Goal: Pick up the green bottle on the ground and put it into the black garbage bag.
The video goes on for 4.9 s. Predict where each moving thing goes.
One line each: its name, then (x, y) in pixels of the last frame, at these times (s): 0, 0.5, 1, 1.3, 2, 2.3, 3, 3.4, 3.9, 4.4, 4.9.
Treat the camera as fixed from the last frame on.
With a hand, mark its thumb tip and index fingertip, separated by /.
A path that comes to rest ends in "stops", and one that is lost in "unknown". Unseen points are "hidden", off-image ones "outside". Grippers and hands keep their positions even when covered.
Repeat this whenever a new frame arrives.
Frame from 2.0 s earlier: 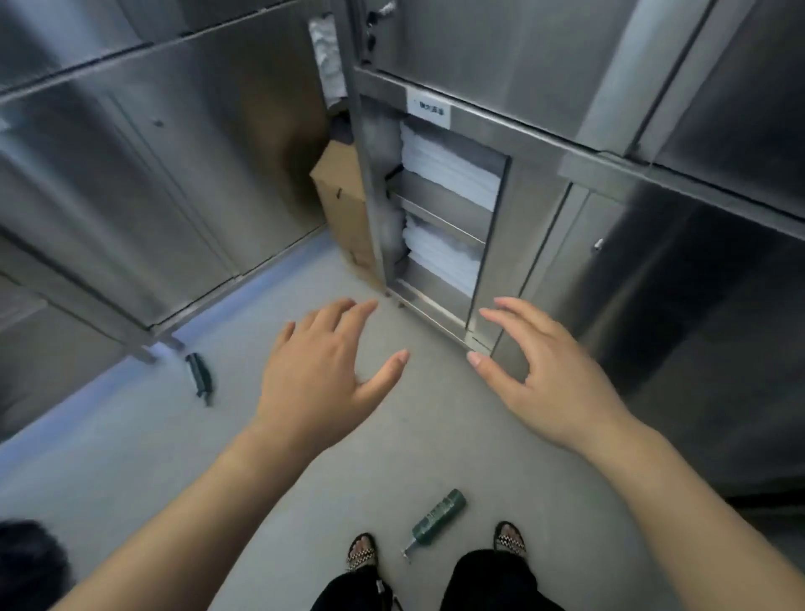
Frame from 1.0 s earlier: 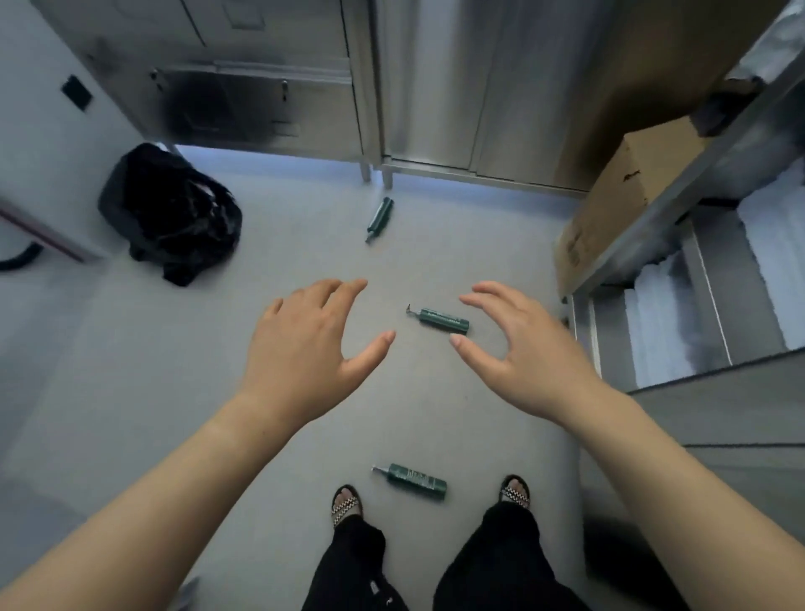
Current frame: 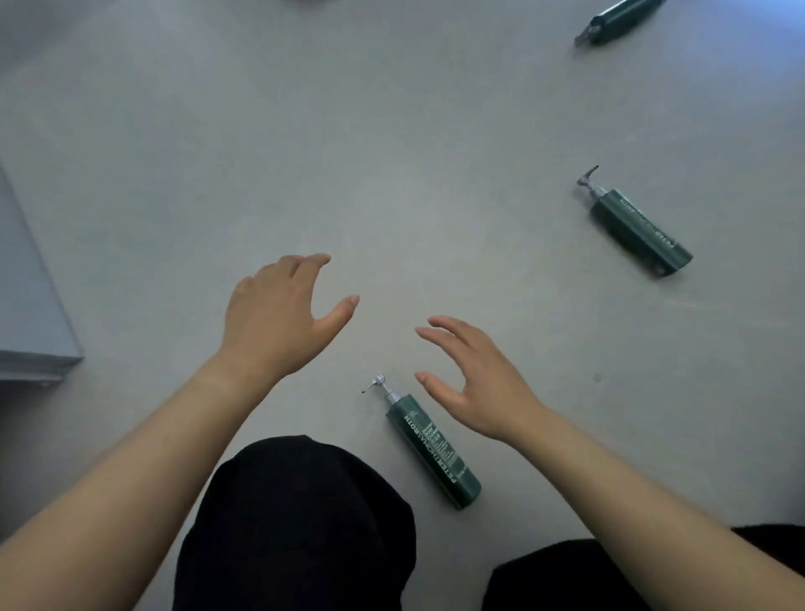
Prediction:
green pump bottle: (431, 450) (431, 450) (430, 435) (442, 418) (585, 292) (686, 274) (724, 279) (695, 305) (685, 306) (666, 302) (646, 313)
green pump bottle: (639, 232) (639, 232) (639, 232) (639, 232) (639, 232) (639, 232) (639, 232) (639, 232) (627, 237) (594, 244) (576, 250)
left hand: (352, 295)/(323, 258) (361, 354)/(344, 326) (379, 349)/(366, 317) (390, 348)/(377, 317) (525, 244)/(505, 206) (626, 206)/(602, 163) (677, 220)/(673, 194) (653, 243)/(671, 223) (633, 249)/(645, 234) (614, 242)/(615, 204) (602, 255)/(612, 211)
right hand: (419, 374)/(417, 330) (398, 437)/(400, 392) (409, 423)/(411, 375) (417, 406)/(428, 356) (557, 267)/(599, 215) (657, 242)/(726, 192) (721, 249)/(799, 225) (699, 279)/(774, 272) (688, 283)/(759, 274) (664, 280)/(733, 268) (644, 288)/(708, 277)

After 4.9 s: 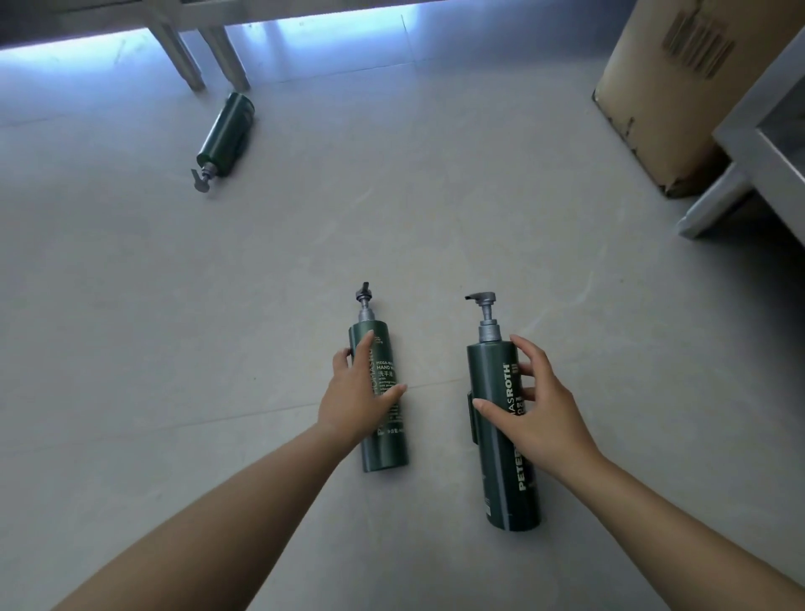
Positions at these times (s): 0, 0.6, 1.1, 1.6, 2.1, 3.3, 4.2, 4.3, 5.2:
green pump bottle: (503, 432) (499, 438) hidden hidden hidden hidden hidden hidden outside
green pump bottle: (377, 393) (366, 410) outside hidden hidden hidden hidden hidden outside
left hand: (403, 382)/(367, 329) (383, 404)/(376, 342) outside unknown

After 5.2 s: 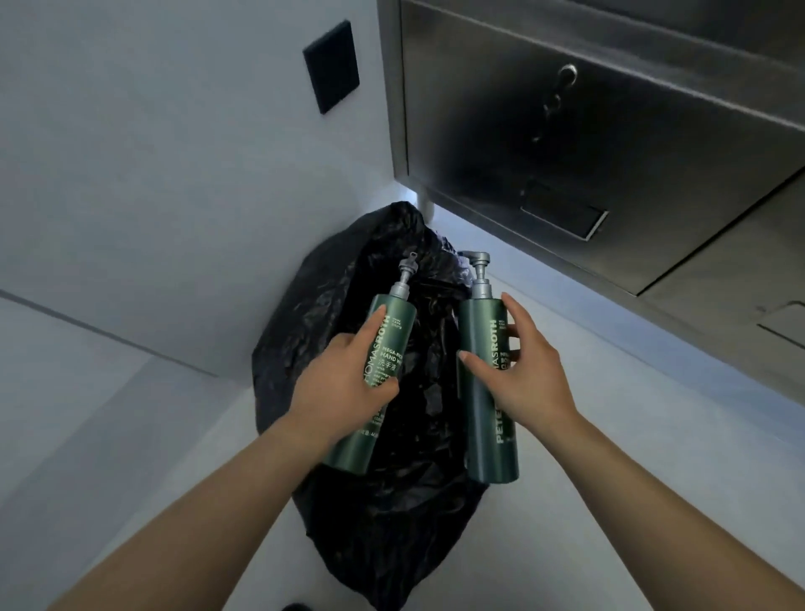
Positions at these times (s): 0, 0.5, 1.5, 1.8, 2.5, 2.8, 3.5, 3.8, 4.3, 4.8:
green pump bottle: (487, 387) (463, 386) (475, 403) (478, 404) (412, 396) (397, 399) (389, 408) (402, 423) stops
green pump bottle: (372, 382) (395, 394) (378, 397) (375, 402) (371, 415) stops
left hand: (396, 374)/(378, 295) (410, 382)/(394, 331) (388, 394)/(382, 351) (389, 390)/(373, 350) (369, 390)/(357, 346) (352, 393)/(344, 351) (360, 397)/(351, 355) (386, 382)/(377, 340) (520, 397)/(503, 340) unknown
right hand: (458, 354)/(502, 290) (444, 362)/(477, 317) (457, 377)/(495, 332) (460, 378)/(499, 332) (398, 370)/(434, 326) (377, 377)/(409, 336) (382, 384)/(409, 343) (417, 378)/(440, 338) (574, 431)/(592, 388) unknown

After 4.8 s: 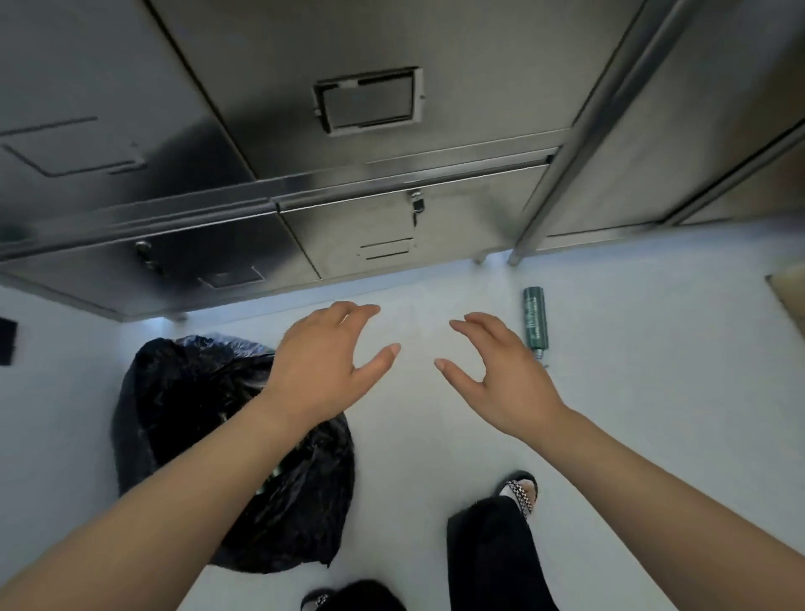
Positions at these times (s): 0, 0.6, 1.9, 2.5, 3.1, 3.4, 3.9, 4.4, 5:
green pump bottle: (536, 320) (536, 320) (536, 320) (532, 319) (456, 310) (400, 338) (282, 398) (235, 421) (234, 432)
left hand: (396, 343)/(377, 304) (599, 275)/(573, 245) (496, 339)/(492, 317) (490, 344)/(484, 318) (433, 341)/(418, 321) (379, 374)/(360, 357) (260, 429)/(236, 414) (224, 445)/(202, 434) (230, 463)/(207, 458)
right hand: (441, 359)/(452, 318) (655, 301)/(665, 280) (531, 332)/(546, 315) (525, 335)/(543, 313) (460, 332)/(462, 300) (407, 359)/(402, 326) (294, 418)/(282, 388) (242, 441)/(233, 409) (242, 452)/(232, 426)

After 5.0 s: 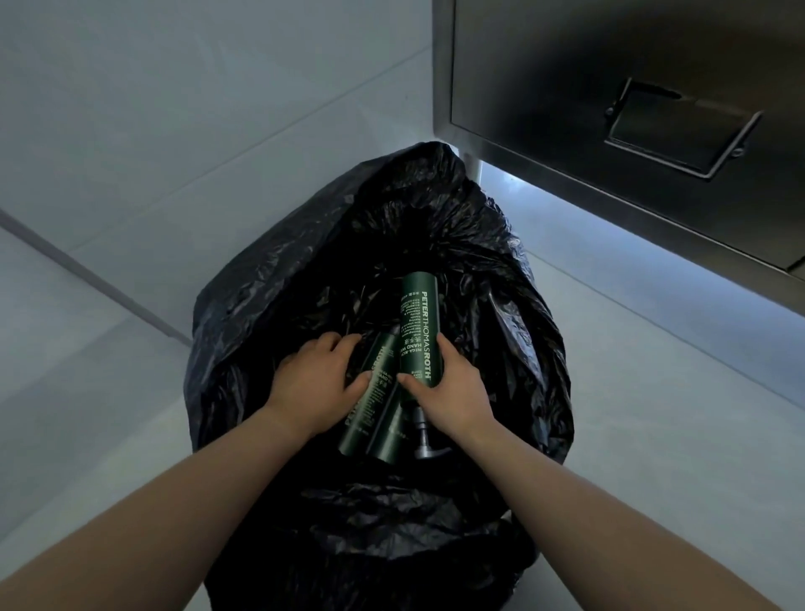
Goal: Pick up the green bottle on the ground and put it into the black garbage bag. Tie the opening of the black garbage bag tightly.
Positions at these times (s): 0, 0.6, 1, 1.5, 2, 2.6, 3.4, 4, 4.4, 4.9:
green pump bottle: (420, 335) (471, 383) stops
black garbage bag: (380, 391) (380, 391) (380, 391) (360, 372) (436, 360) (396, 374) (495, 380) (509, 346) (512, 344) (475, 364)
left hand: (372, 367)/(358, 327) (414, 332)/(405, 282) (485, 361)/(478, 313) (485, 366)/(472, 324) (452, 287)/(436, 234) (305, 338)/(287, 261) (430, 272)/(428, 265) (594, 256)/(560, 214) (588, 235)/(575, 223) (566, 222)/(572, 183)
right hand: (399, 372)/(423, 329) (516, 325)/(536, 300) (572, 372)/(587, 357) (560, 395)/(560, 382) (634, 223)/(647, 232) (563, 227)/(567, 239) (696, 318)/(701, 327) (782, 343)/(795, 362) (778, 351)/(798, 368) (591, 300)/(606, 171)

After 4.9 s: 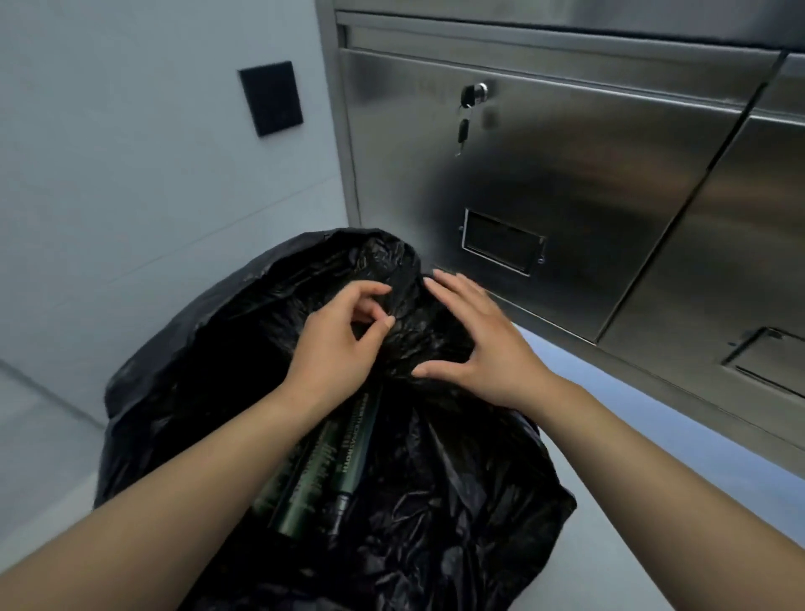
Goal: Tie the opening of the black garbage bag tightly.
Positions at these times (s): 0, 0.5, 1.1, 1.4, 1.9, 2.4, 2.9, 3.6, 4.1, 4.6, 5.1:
black garbage bag: (340, 428) (321, 457) (336, 456) (339, 455) (338, 458) (342, 465) (311, 516) (302, 528) (305, 530) (262, 513) (319, 447)
left hand: (392, 317)/(392, 292) (295, 315)/(283, 283) (386, 406)/(380, 341) (368, 328)/(367, 334) (343, 331)/(363, 318) (379, 355)/(386, 344) (255, 451)/(259, 441) outside outside outside (279, 333)/(296, 340)
right hand: (411, 373)/(419, 282) (396, 313)/(400, 313) (447, 315)/(455, 330) (453, 338)/(458, 298) (384, 338)/(381, 325) (379, 380)/(379, 324) (267, 443)/(250, 423) (186, 577)/(196, 566) outside/(220, 606) (214, 428)/(237, 393) (374, 345)/(360, 350)

